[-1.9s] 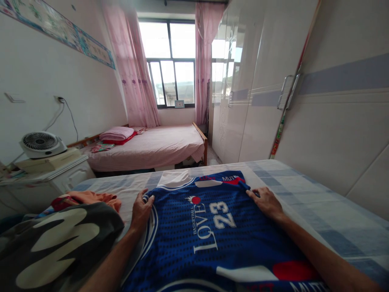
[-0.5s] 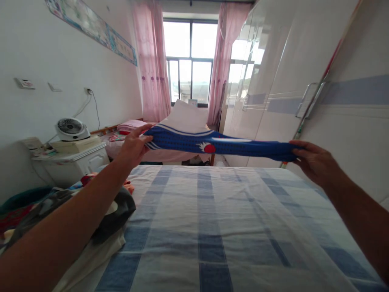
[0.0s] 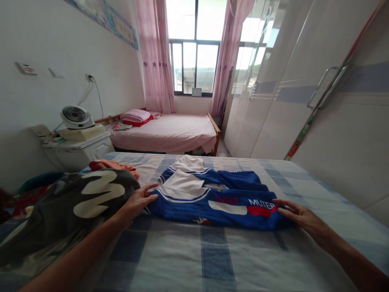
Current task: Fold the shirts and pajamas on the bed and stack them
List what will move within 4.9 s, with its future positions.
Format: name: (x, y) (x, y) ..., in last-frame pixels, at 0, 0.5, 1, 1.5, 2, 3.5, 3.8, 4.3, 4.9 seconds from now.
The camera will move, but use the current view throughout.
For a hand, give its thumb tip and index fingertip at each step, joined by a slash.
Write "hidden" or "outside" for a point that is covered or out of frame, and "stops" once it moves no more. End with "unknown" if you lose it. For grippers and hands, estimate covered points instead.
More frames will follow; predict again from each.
blue basketball jersey number 23: (213, 199) (213, 205) (218, 208) (213, 213) (216, 214) (222, 205) (220, 206) (221, 204) (221, 201)
right hand: (280, 206)/(273, 201) (293, 225)/(283, 214) (301, 227)/(292, 216) (261, 185)/(262, 185) (264, 179)/(262, 176) unknown

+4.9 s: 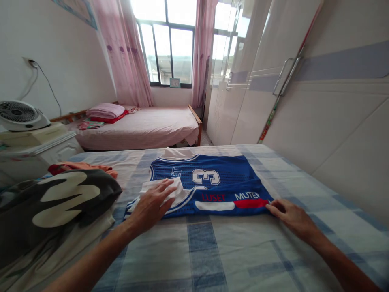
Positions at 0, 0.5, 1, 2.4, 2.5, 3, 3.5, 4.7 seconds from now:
blue basketball jersey number 23: (204, 185) (202, 184) (207, 193) (208, 202) (207, 203) (206, 192) (205, 182) (209, 198)
left hand: (172, 197)/(176, 188) (149, 192)/(150, 191) (126, 245)/(133, 232) (112, 272)/(122, 263) (113, 265)/(126, 247) (138, 191)/(141, 174) (150, 183)/(144, 177) (139, 219)/(139, 208)
right hand: (268, 204)/(272, 212) (257, 192)/(257, 191) (302, 231)/(291, 222) unknown

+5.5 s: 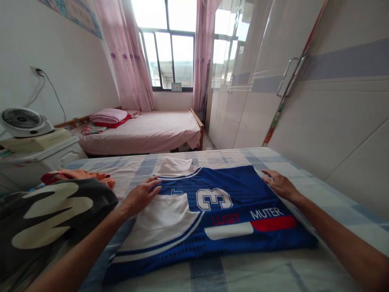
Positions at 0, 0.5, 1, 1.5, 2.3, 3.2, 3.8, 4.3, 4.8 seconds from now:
left hand: (162, 186)/(164, 182) (167, 178)/(166, 170) (164, 173)/(164, 167) (170, 162)/(168, 163) (153, 217)/(155, 222) (160, 193)/(159, 183) (152, 234)/(159, 223) (175, 251)/(185, 242) (198, 226)/(203, 213)
right hand: (263, 176)/(260, 171) (248, 164)/(250, 167) (241, 171)/(240, 166) (247, 167)/(246, 167) (276, 196)/(270, 194) (266, 178)/(266, 178) (281, 196)/(277, 193) (266, 211)/(257, 202) (266, 203)/(264, 204)

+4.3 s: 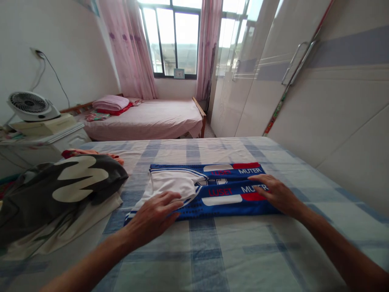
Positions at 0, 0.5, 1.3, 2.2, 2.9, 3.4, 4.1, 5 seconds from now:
left hand: (178, 211)/(186, 206) (196, 197)/(202, 187) (148, 225)/(159, 207) (154, 217)/(162, 216) (200, 216)/(209, 200) (182, 200)/(181, 198) (173, 187)/(176, 187) (171, 184)/(167, 171)
right hand: (256, 187)/(249, 181) (257, 182)/(255, 183) (282, 193)/(271, 189) (288, 198)/(281, 185) (270, 190)/(269, 193) (266, 180)/(263, 180) (271, 177)/(269, 176) (251, 176)/(252, 169)

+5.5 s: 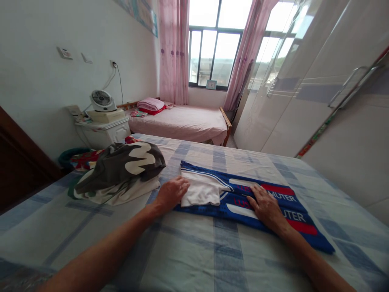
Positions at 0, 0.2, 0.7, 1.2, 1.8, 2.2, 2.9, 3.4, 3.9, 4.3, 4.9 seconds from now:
blue basketball jersey number 23: (237, 200) (238, 199) (240, 198) (238, 198) (242, 200) (239, 198) (275, 210) (278, 213) (281, 211) (290, 208) (331, 230)
left hand: (189, 186)/(192, 187) (188, 188)/(190, 188) (183, 187)/(184, 182) (186, 180)/(184, 189) (193, 186)/(192, 185) (202, 176)/(201, 174) (258, 188)/(257, 186) (269, 221)/(268, 203) (234, 188)/(248, 187) (239, 190)/(251, 187) (301, 154)/(299, 157)
right hand: (247, 197)/(245, 188) (222, 205)/(225, 197) (223, 205)/(218, 193) (217, 208)/(214, 205) (226, 197)/(224, 184) (244, 186)/(239, 178) (295, 194)/(280, 196) (311, 204)/(308, 193) (245, 229)/(246, 212) (266, 201)/(259, 196) outside

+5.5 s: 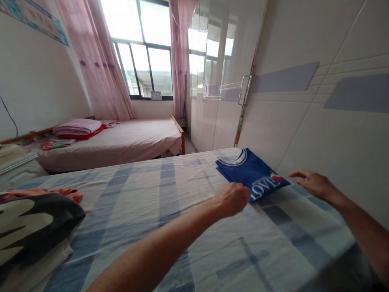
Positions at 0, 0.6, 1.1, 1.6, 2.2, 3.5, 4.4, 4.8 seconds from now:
dark gray Snoopy print shirt: (30, 227) (30, 227) (30, 227) (30, 227) (30, 227) (196, 203) (190, 216) (187, 206)
left hand: (245, 195)/(248, 201) (170, 209)/(175, 201) (172, 208)/(172, 203) (172, 207)/(171, 204) (64, 202)/(61, 187) (155, 210)/(153, 209) (153, 199)/(163, 195) (135, 192)/(140, 193)
right hand: (296, 177)/(290, 176) (241, 179)/(242, 173) unknown

